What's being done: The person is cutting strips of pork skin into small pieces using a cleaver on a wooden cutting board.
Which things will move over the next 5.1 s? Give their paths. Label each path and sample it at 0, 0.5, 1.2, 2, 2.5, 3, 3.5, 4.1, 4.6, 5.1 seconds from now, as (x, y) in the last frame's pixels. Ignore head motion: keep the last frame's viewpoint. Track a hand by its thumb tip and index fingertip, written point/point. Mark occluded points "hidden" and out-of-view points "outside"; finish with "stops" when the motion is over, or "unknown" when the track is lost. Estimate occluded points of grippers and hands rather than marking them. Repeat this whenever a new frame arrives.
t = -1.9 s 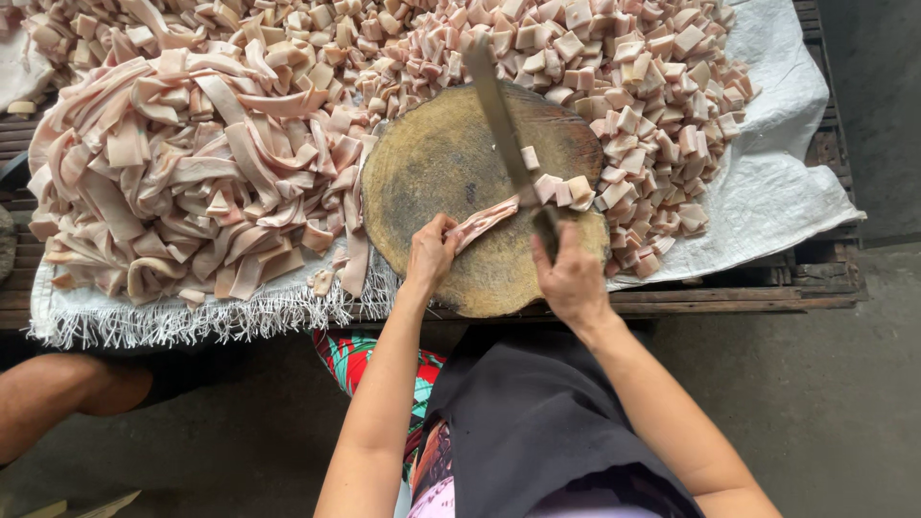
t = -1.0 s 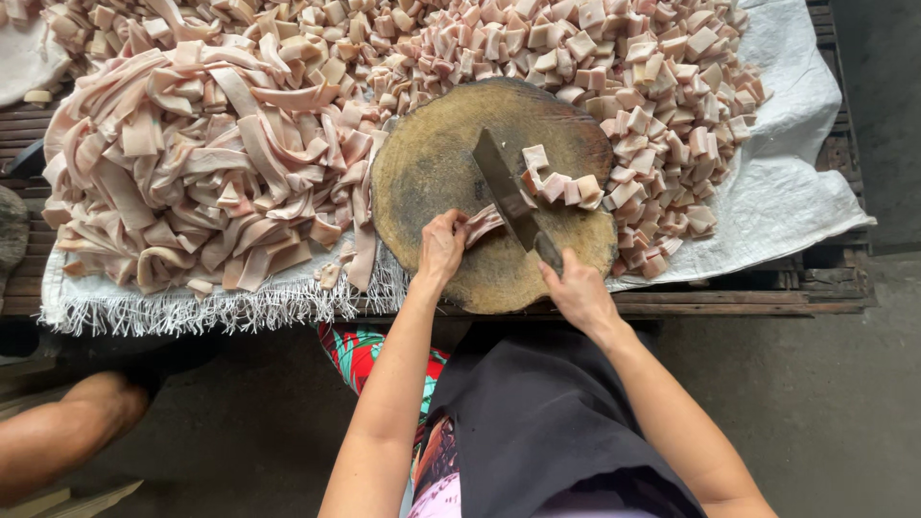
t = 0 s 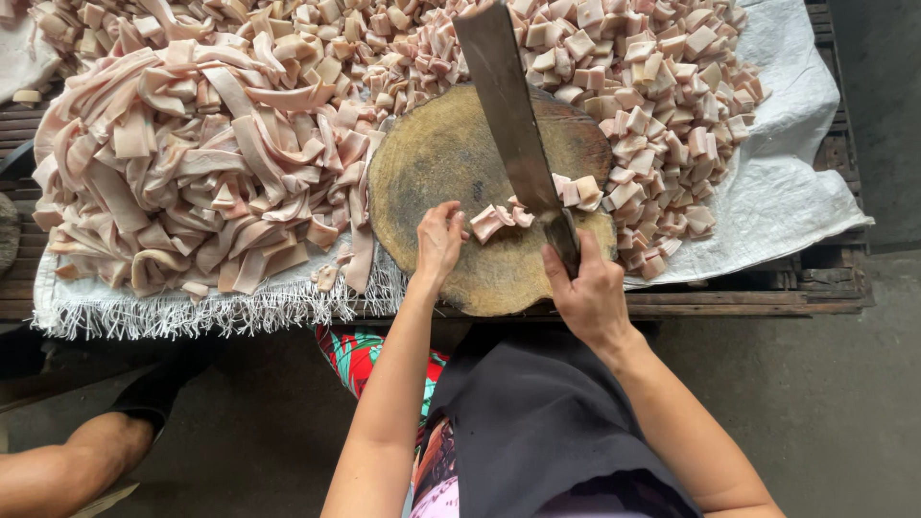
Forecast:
cleaver: (515, 129) (491, 187) (523, 207) (547, 190) (542, 190) (530, 133) (532, 139) (529, 146) (503, 194) (484, 207)
flat pale pork skin strip: (360, 256) (360, 256) (362, 241) (465, 177) (487, 218) (484, 228) stops
left hand: (459, 214)/(457, 203) (473, 225)/(472, 217) (374, 251)/(352, 242) (425, 228)/(450, 182) (458, 221)/(446, 211) (452, 236)/(447, 229) (459, 236)/(457, 228) (462, 230)/(459, 225) (469, 227)/(467, 222) (471, 224)/(469, 219)
right hand: (548, 251)/(562, 248) (526, 255)/(540, 267) (554, 274)/(568, 279) (564, 261)/(585, 259) (559, 264)/(574, 270) (553, 250)/(565, 251) (558, 237)/(567, 240) (555, 240)/(565, 245) (533, 264)/(550, 266) (512, 273)/(534, 263)

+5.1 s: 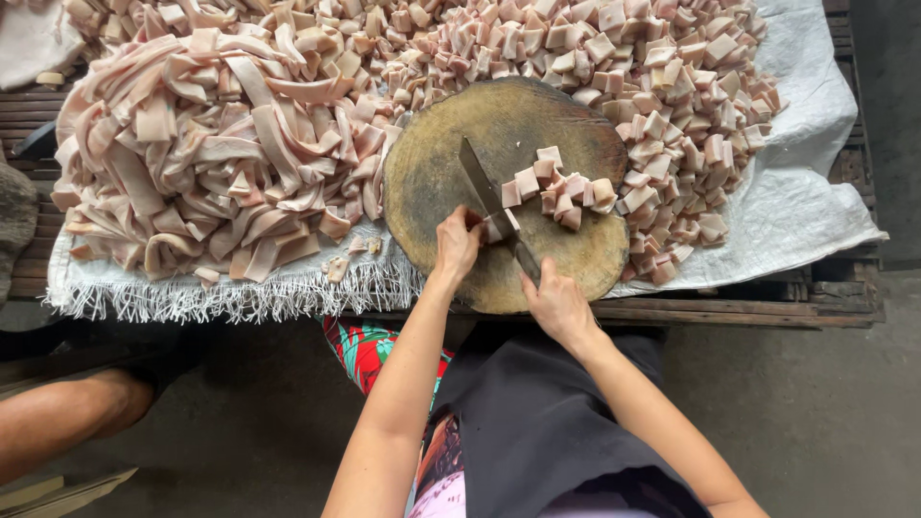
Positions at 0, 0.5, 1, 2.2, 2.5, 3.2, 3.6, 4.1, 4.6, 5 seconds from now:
cleaver: (494, 204) (489, 203) (539, 193) (533, 183) (530, 186) (562, 192) (566, 191) (572, 187) (539, 190) (575, 113)
short pork skin strip: hidden hidden hidden hidden (461, 181) (503, 182) (473, 180) (530, 213) stops
narrow pork skin strip: hidden hidden hidden (418, 155) (448, 178) stops
wide pale pork skin strip: hidden hidden hidden (469, 159) (483, 165) (483, 166) (441, 154) (455, 162) stops
tapered pork skin strip: hidden hidden hidden (345, 163) (380, 177) (419, 193) stops
left hand: (479, 222)/(477, 216) (418, 213)/(413, 198) (383, 189)/(357, 157) (468, 187)/(444, 154) (448, 192)/(447, 176) (496, 200)/(493, 209) (472, 181)/(461, 183) (516, 198)/(501, 207) (508, 214)/(498, 213) (514, 211)/(509, 210)
right hand: (520, 271)/(542, 261) (528, 286)/(542, 284) (562, 260)/(583, 258) (555, 256)/(578, 255) (551, 257)/(570, 247) (580, 264)/(600, 253) (583, 265)/(604, 256) (590, 262)/(603, 254) (552, 258)/(575, 249) (588, 239)/(603, 230)

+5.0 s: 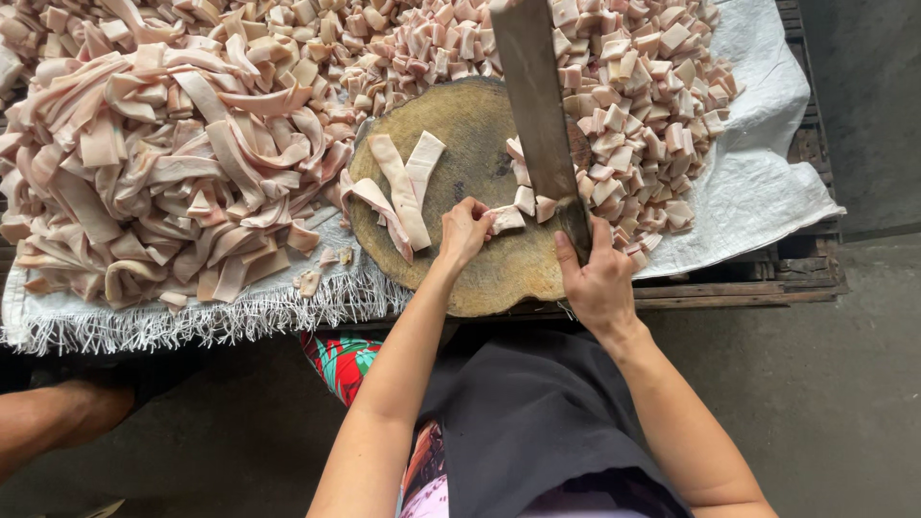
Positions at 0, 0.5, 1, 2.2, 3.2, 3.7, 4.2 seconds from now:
cleaver: (541, 115) (526, 171) (506, 230) (546, 123) (507, 191) (494, 206) (533, 189)
narrow pork skin strip: (400, 190) (400, 190) (394, 178) (483, 221) (473, 232) (483, 229) (484, 226)
left hand: (491, 214)/(487, 213) (482, 207)/(472, 201) (418, 205)/(396, 191) (463, 222)/(448, 227) (472, 225)/(458, 231) (478, 222)/(464, 224) (478, 223)/(470, 223)
right hand: (562, 240)/(577, 230) (547, 251)/(556, 260) (540, 297)/(556, 288) (566, 244)/(578, 238) (536, 257)/(549, 263) (514, 271)/(537, 262) (552, 259)/(563, 268)

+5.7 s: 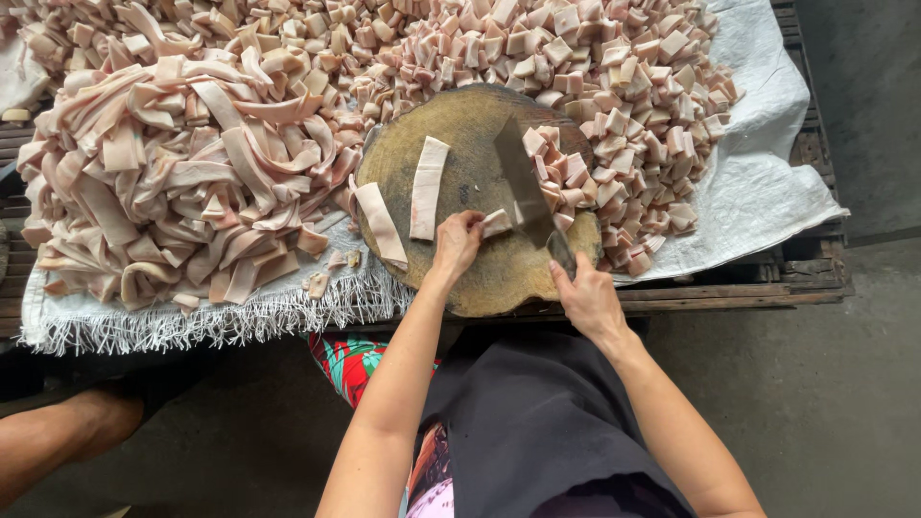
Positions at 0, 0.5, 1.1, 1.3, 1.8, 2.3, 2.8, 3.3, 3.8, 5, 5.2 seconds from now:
cleaver: (528, 187) (498, 205) (507, 233) (509, 243) (549, 202) (538, 165) (515, 189) (501, 200) (555, 109) (494, 198) (505, 185)
wide pale pork skin strip: (426, 187) (426, 187) (426, 180) (433, 177) (488, 183) (483, 235) (474, 241) (483, 235) stops
left hand: (480, 222)/(479, 214) (479, 214)/(475, 206) (433, 209)/(410, 188) (443, 213)/(421, 206) (480, 204)/(482, 202) (448, 246)/(441, 245) (449, 250)/(443, 242) (452, 245)/(447, 239) (459, 238)/(451, 234) (473, 230)/(467, 227) (471, 230)/(470, 225)
right hand: (552, 263)/(566, 270) (517, 271)/(538, 267) (543, 305)/(556, 296) (547, 306)/(562, 297) (566, 277)/(583, 272) (562, 254)/(575, 253) (546, 261)/(559, 264) (522, 264)/(543, 256) (561, 230)/(572, 233) (520, 266)/(540, 263) (532, 257)/(546, 252)

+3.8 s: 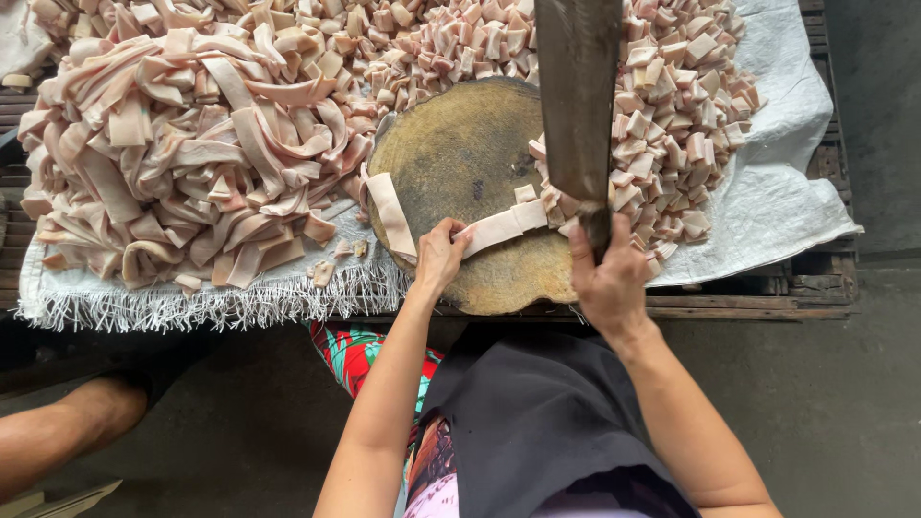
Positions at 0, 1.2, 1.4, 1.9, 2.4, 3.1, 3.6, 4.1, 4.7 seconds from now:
cleaver: (580, 108) (509, 195) (522, 182) (492, 196) (494, 219) (545, 203) (529, 183) (498, 193) (499, 200)
tapered pork skin strip: (390, 214) (390, 214) (390, 214) (390, 214) (390, 203) (484, 165) (466, 221) (456, 225) (477, 227)
left hand: (469, 232)/(461, 228) (484, 226)/(478, 222) (481, 226)/(480, 220) (477, 226)/(472, 222) (419, 217)/(379, 194) (470, 197)/(482, 183) (438, 223)/(431, 215) (432, 229)/(428, 225) (455, 229)/(452, 223)
right hand: (578, 231)/(587, 234) (530, 265)/(550, 262) (544, 256)/(558, 252) (517, 263)/(537, 262) (533, 293)/(544, 285) (562, 270)/(578, 273) (551, 262)/(564, 261) (527, 259)/(544, 259) (522, 264)/(543, 261)

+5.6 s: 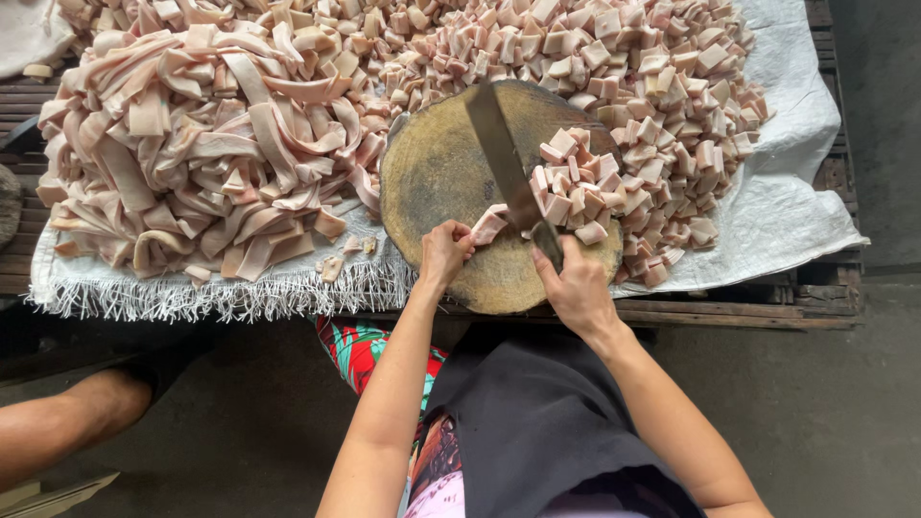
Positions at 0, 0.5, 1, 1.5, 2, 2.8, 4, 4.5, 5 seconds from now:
cleaver: (508, 165) (482, 212) (610, 191) (640, 192) (653, 132) (684, 144) (579, 184) (575, 186) (583, 178)
handful of cut pork skin pieces: (574, 183) (574, 183) (553, 190) (583, 149) (593, 62) (587, 43) hidden hidden hidden
bunch of pork skin strips: hidden hidden hidden hidden hidden hidden (291, 143) (285, 126) (337, 149)
left hand: (470, 235)/(468, 235) (466, 231)/(461, 228) (494, 219)/(482, 206) (597, 210)/(596, 156) (567, 99)/(606, 54) (595, 166)/(607, 140) (328, 158)/(260, 124) (308, 142)/(278, 94) (347, 163)/(346, 163)
right hand: (536, 253)/(548, 255) (514, 279)/(536, 275) (608, 284)/(620, 283) (632, 261)/(647, 256) (643, 218)/(653, 228) (672, 220)/(671, 226) (589, 254)/(609, 252) (580, 252)/(599, 253) (590, 241)/(610, 239)

